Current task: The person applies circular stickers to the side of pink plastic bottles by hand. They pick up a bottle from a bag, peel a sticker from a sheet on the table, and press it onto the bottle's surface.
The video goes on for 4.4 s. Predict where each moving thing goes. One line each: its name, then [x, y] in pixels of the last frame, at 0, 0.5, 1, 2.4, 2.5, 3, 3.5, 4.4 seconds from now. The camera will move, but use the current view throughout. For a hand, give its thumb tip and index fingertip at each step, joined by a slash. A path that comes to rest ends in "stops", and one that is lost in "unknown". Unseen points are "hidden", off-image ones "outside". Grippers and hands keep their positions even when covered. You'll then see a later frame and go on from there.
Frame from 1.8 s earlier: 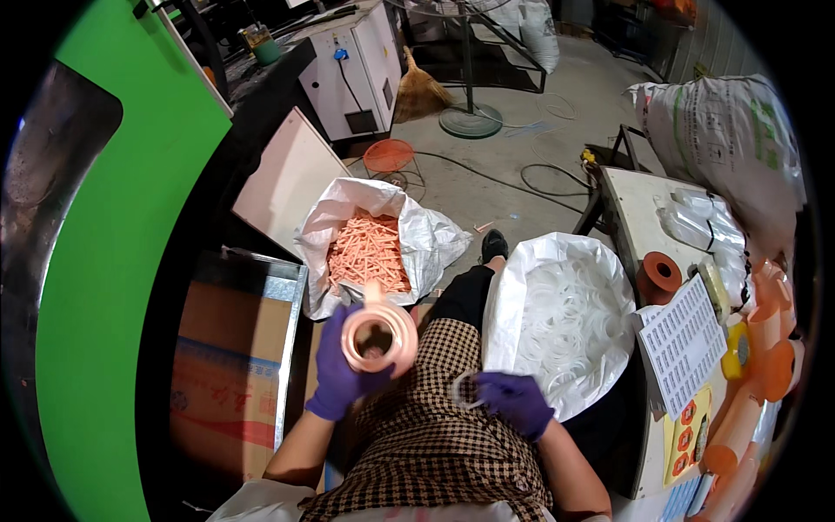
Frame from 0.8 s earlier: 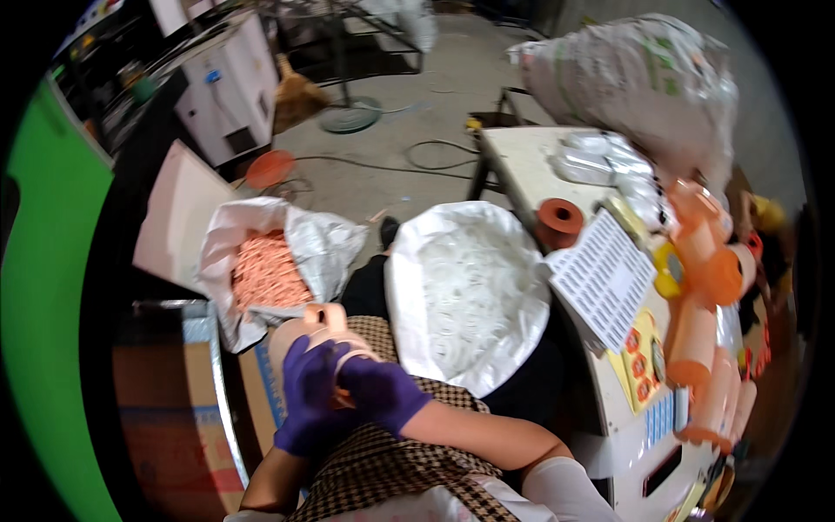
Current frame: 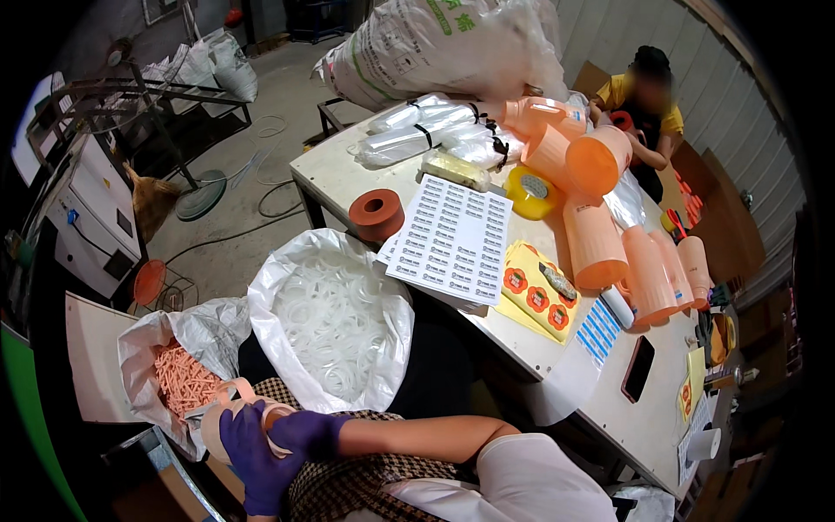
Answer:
pink plastic bottle with handle: [239, 425] [301, 357] [338, 358] [351, 361] [344, 358] [277, 405] [308, 404] [323, 396]
metal utility knife: [557, 282] [557, 282] [557, 282] [557, 282] [557, 282] [551, 281] [496, 308] [317, 379]
left hand: [294, 439]/[258, 409] [322, 451]/[315, 449] [341, 436]/[341, 432] [347, 432]/[358, 432] [332, 432]/[337, 427] [200, 353]/[206, 348] [262, 335]/[264, 331] [279, 341]/[278, 317]
right hand: [281, 444]/[273, 442] [565, 345]/[570, 336] [577, 337]/[586, 329] [355, 292]/[365, 265] [373, 297]/[379, 271] [553, 284]/[551, 267] [479, 272]/[483, 263] [342, 386]/[312, 379]

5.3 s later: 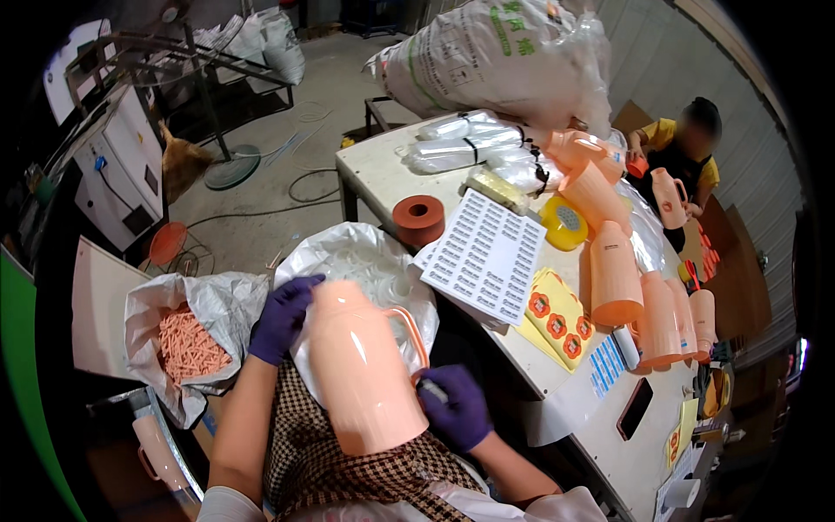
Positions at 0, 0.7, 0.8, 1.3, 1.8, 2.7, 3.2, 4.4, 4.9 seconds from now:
pink plastic bottle with handle: [363, 369] [363, 358] [358, 357] [358, 357] [358, 357] [358, 357] [350, 371] [359, 367] [524, 320]
metal utility knife: [434, 390] [581, 353] [592, 355] hidden hidden hidden hidden hidden hidden
round orange sticker: [571, 346] [571, 346] [571, 346] [571, 346] [569, 341] [519, 361] [334, 353] [351, 364] hidden
left hand: [314, 302]/[320, 292] [408, 390]/[420, 360] [490, 392]/[514, 356] [547, 370]/[563, 335] [546, 369]/[561, 335] [493, 417]/[503, 404] [342, 339]/[339, 340] [360, 389]/[355, 351] [267, 363]/[273, 348]
right hand: [422, 391]/[423, 372] [570, 365]/[574, 352] [588, 365]/[594, 353] [575, 354]/[579, 346] [576, 344]/[578, 337] [510, 391]/[513, 369] [370, 382]/[352, 360] [494, 345]/[520, 308] [534, 340]/[535, 321]

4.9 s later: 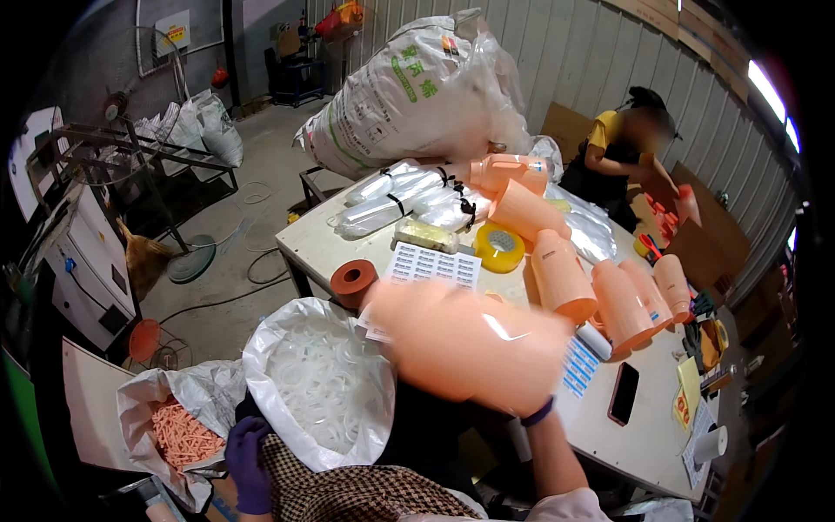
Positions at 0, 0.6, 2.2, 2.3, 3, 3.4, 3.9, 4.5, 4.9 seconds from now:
pink plastic bottle with handle: [467, 347] hidden hidden hidden [591, 236] stops
pink plastic bottle with handle: outside outside outside outside [187, 481] [204, 484] [115, 433] [192, 488] [194, 481]
left hand: [250, 434]/[253, 421] [203, 505]/[201, 499] outside outside [256, 478]/[215, 470] [270, 483]/[231, 467] [120, 443]/[67, 452] [245, 484]/[209, 471] [265, 483]/[225, 459]
right hand: [489, 362]/[486, 345] [481, 326]/[477, 302] [342, 428]/[343, 436] [345, 428]/[346, 437] [276, 503]/[247, 488] [288, 512]/[279, 497] [336, 389]/[319, 385] [333, 452]/[339, 432] [258, 486]/[244, 482]

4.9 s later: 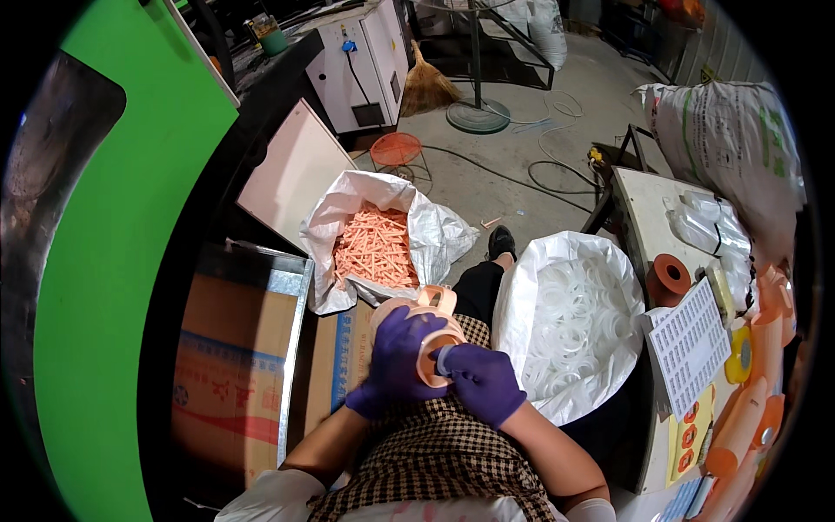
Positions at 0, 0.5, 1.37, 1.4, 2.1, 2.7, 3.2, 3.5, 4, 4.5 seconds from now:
pink plastic bottle with handle: [415, 335] [427, 326] [534, 347] [533, 347] [533, 352] [509, 336] [513, 366] [499, 366] [500, 366] [511, 371]
small blue label: hidden hidden hidden hidden [575, 315] [578, 342] hidden hidden hidden hidden
round orange sticker: [691, 412] [691, 412] [691, 412] [691, 412] [691, 412] [691, 412] [691, 412] [666, 413] [612, 411] [544, 402]
left hand: [453, 372]/[443, 325] [466, 378]/[458, 327] [486, 407]/[490, 407] [485, 408]/[491, 406] [481, 416]/[499, 420] [455, 317]/[449, 267] [534, 287]/[548, 289] [503, 279]/[521, 287] [506, 297]/[510, 294] [522, 294]/[533, 294]
right hand: [452, 374]/[443, 361] [424, 378]/[423, 375] [656, 505]/[661, 506] [656, 506]/[661, 508] [582, 306]/[580, 313] [570, 354]/[559, 355] [685, 406]/[695, 405] [688, 405]/[694, 404] [697, 419]/[691, 415] [564, 400]/[583, 354]

